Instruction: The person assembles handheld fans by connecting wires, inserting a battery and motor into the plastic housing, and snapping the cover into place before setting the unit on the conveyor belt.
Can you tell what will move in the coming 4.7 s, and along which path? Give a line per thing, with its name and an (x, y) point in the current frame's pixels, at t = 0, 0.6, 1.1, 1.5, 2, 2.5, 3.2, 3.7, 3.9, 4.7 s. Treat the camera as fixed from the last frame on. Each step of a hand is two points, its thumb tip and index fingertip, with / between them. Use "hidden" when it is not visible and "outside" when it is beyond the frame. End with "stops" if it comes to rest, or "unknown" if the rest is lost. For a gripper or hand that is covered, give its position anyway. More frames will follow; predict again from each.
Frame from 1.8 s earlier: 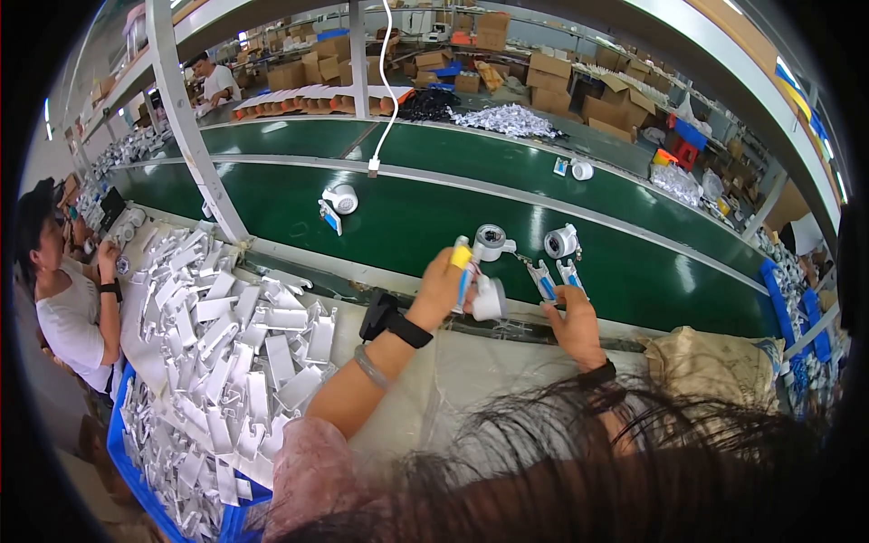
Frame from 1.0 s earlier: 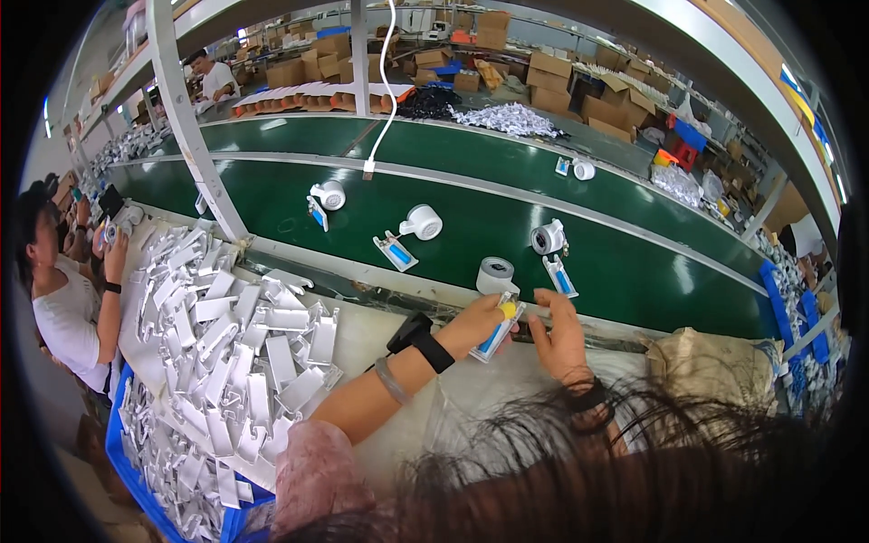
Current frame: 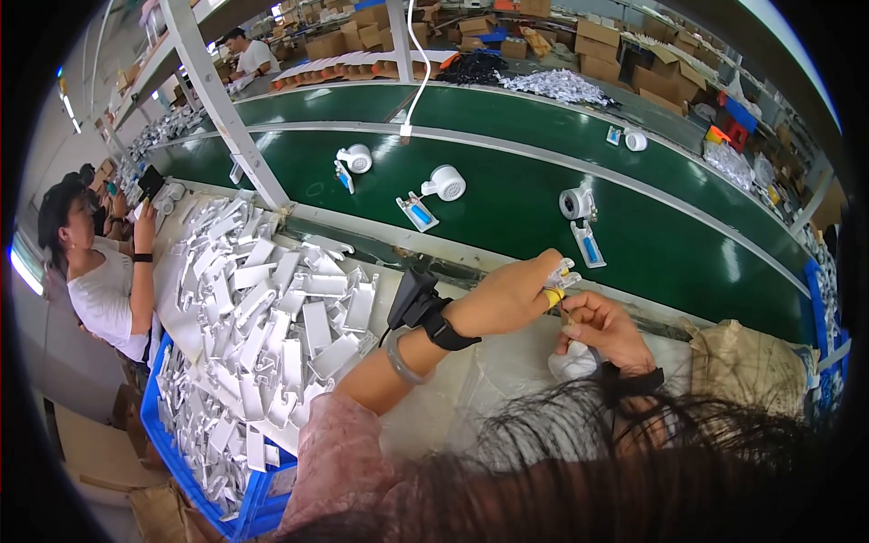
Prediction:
white handheld fan with blue battery: (568, 319) (565, 289) (573, 290) (577, 293) (576, 291) (579, 293) (579, 296) stops
left hand: (546, 294)/(553, 268) (552, 276)/(563, 268) (559, 295)/(576, 281) (566, 302)/(582, 286) (567, 300)/(579, 279) (568, 304)/(581, 277) (575, 305)/(582, 276) (564, 304)/(573, 275) (572, 306)/(583, 279) (571, 304)/(571, 300)
right hand: (570, 328)/(571, 321) (584, 294)/(593, 291) (583, 302)/(588, 297) (583, 305)/(588, 300) (584, 305)/(589, 299) (583, 307)/(588, 303) stops

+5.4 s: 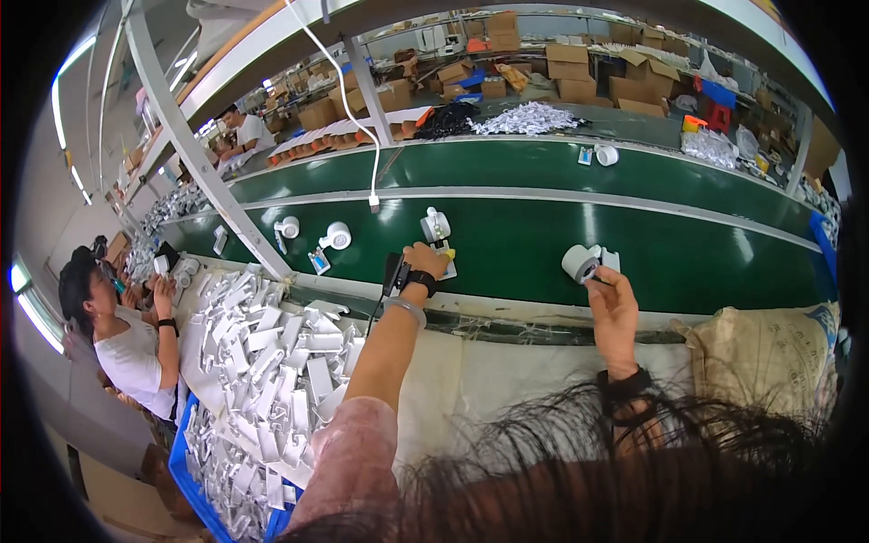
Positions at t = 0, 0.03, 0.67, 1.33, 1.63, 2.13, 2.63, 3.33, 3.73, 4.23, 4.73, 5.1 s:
white handheld fan with blue battery: (592, 262) (593, 262) (427, 267) stops
white handheld fan with blue battery: (437, 238) (437, 238) (505, 356) (443, 441) (411, 410) (385, 393) (376, 386) (362, 399) (367, 394) stops
left hand: (452, 254)/(427, 251) (452, 254)/(427, 251) (477, 376)/(494, 355) (473, 390)/(468, 361) (471, 383)/(478, 370) (466, 388)/(478, 367) (471, 395)/(476, 372) (475, 398)/(477, 376) (475, 396)/(478, 376) (479, 394)/(481, 372) (480, 394)/(481, 375) (464, 382)/(474, 373)
right hand: (597, 292)/(605, 270) (594, 292)/(601, 272) (521, 353)/(506, 328) (492, 410)/(494, 409) (506, 384)/(505, 378) (495, 384)/(487, 376) (494, 385)/(488, 380) (489, 387)/(486, 382) (490, 387)/(487, 382) (492, 387)/(488, 383) (492, 389)/(487, 385) (486, 390)/(485, 369)

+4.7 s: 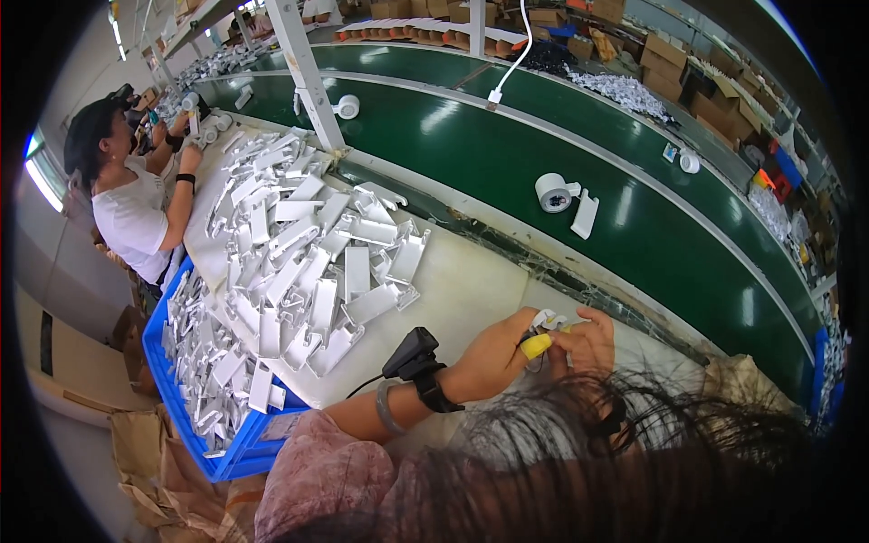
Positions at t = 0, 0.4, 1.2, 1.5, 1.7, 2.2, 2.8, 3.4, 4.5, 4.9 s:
white handheld fan with blue battery: (545, 333) (532, 331) (554, 320) (557, 345) (557, 351) (548, 357) (525, 377) (498, 309) stops
left hand: (539, 342)/(542, 321) (527, 324)/(536, 317) (520, 311)/(534, 302) (540, 334)/(552, 344) (540, 335)/(551, 351) (538, 341)/(548, 332) (548, 350)/(555, 349) (497, 281)/(498, 266) (504, 291)/(500, 269) (496, 285)/(493, 263)
right hand: (549, 340)/(553, 336) (544, 339)/(557, 318) (589, 324)/(605, 276) (585, 326)/(595, 290) (581, 333)/(584, 308) (565, 331)/(564, 316) (557, 327)/(548, 322) (534, 342)/(527, 316) (499, 376)/(515, 327) (508, 361)/(521, 349)

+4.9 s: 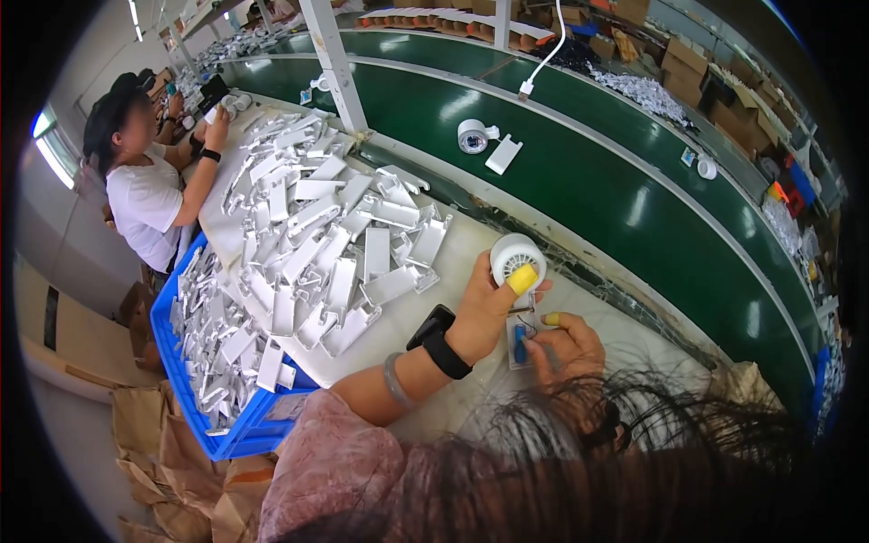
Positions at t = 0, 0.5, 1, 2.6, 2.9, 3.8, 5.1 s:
white handheld fan with blue battery: (519, 295) (527, 301) (516, 287) (526, 258) (516, 280) (507, 278) (520, 270)
white plastic handle cover: hidden hidden hidden (379, 286) (532, 256) (532, 303) (535, 306)
left hand: (524, 272)/(521, 251) (528, 272)/(526, 254) (511, 258)/(516, 241) (526, 246)/(527, 241) (520, 257)/(519, 242) (506, 247)/(505, 239) (520, 268)/(506, 220)
right hand: (528, 351)/(541, 340) (542, 343)/(548, 331) (527, 350)/(531, 327) (396, 292)/(374, 275) (520, 285)/(540, 258) (528, 334)/(550, 321) (539, 327)/(524, 322)

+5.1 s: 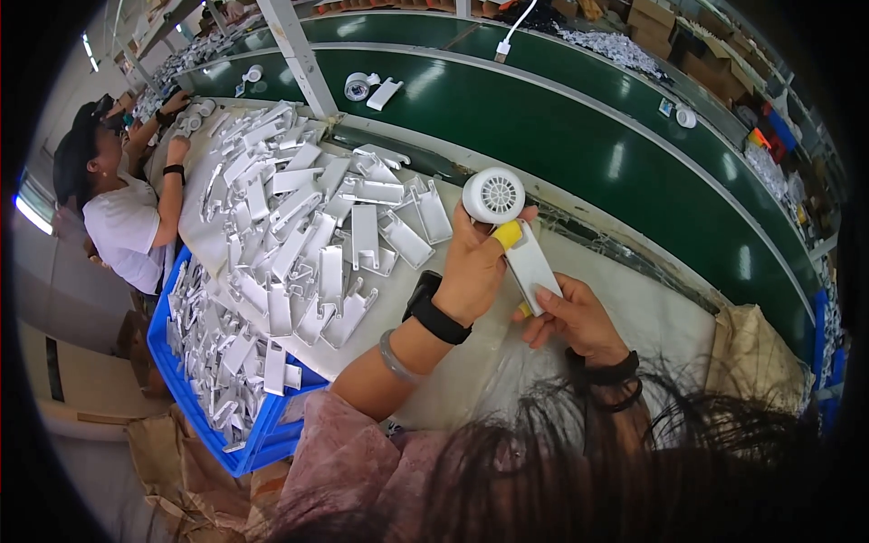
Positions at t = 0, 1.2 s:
white handheld fan with blue battery: (512, 233) (522, 116)
left hand: (512, 231)/(490, 184) (517, 131)/(507, 94)
right hand: (540, 288)/(522, 285) (552, 273)/(555, 286)

